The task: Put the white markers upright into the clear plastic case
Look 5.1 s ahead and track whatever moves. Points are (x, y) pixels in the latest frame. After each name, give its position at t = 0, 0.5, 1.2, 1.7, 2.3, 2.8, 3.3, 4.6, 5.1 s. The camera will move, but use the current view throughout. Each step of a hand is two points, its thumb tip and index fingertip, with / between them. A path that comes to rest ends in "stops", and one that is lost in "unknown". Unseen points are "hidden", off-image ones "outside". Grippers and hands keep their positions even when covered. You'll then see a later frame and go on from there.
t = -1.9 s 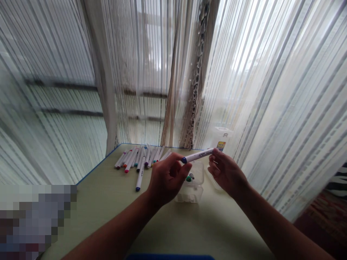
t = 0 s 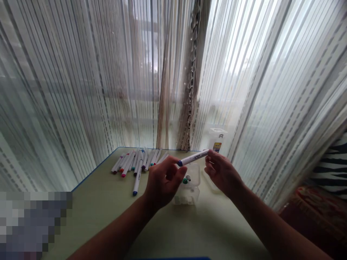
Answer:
left hand: (185, 168)/(181, 170) (185, 168)/(181, 170) (184, 165)/(179, 172) (180, 161)/(177, 167) (183, 163)/(179, 167) (187, 168)/(183, 166) stops

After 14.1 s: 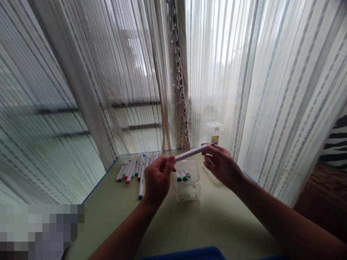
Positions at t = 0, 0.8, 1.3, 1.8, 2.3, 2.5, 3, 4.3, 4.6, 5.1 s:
white marker with blue end: (192, 152) (192, 153) (197, 160) (201, 166) (194, 172) (193, 173) (193, 177) (192, 174) stops
right hand: (206, 147)/(202, 147) (206, 147)/(202, 147) (211, 149)/(209, 147) (207, 168)/(204, 163) (197, 177)/(191, 175) (195, 178)/(192, 176) (197, 183)/(196, 182) (198, 180)/(192, 178) (199, 182)/(193, 176) (202, 179)/(193, 180)

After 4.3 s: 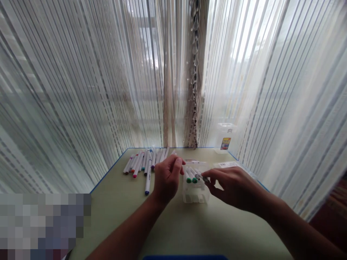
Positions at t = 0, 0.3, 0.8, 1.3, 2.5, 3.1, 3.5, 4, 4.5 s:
left hand: (181, 158)/(184, 168) (181, 159)/(185, 168) (179, 159)/(183, 167) (179, 159)/(180, 165) (179, 159)/(180, 162) (178, 159)/(180, 167) (180, 161)/(180, 170) (178, 159)/(179, 165) (166, 163)/(167, 164)
right hand: (208, 183)/(202, 181) (208, 186)/(203, 179) (212, 183)/(203, 183) (214, 186)/(203, 182) (211, 188)/(202, 183) (211, 164)/(217, 176) (210, 162)/(214, 175) stops

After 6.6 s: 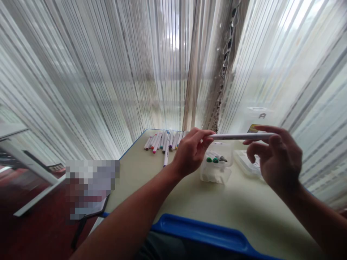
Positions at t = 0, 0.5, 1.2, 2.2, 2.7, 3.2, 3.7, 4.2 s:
white marker with pale cap: (241, 136) (229, 136) (230, 140) (226, 138) (226, 139) (225, 143) (225, 144) (222, 142)
left hand: (212, 140)/(215, 136) (203, 133)/(209, 128) (217, 143)/(211, 141) (200, 132)/(208, 129) (206, 137)/(209, 135) (210, 139)/(205, 142) (211, 140)/(207, 144) (207, 137)/(204, 141)
right hand: (272, 134)/(258, 130) (263, 134)/(248, 141) (245, 139)/(247, 140) (264, 135)/(245, 143) (263, 134)/(246, 145) (246, 146)/(243, 149) (246, 144)/(243, 150) (242, 143)/(240, 149)

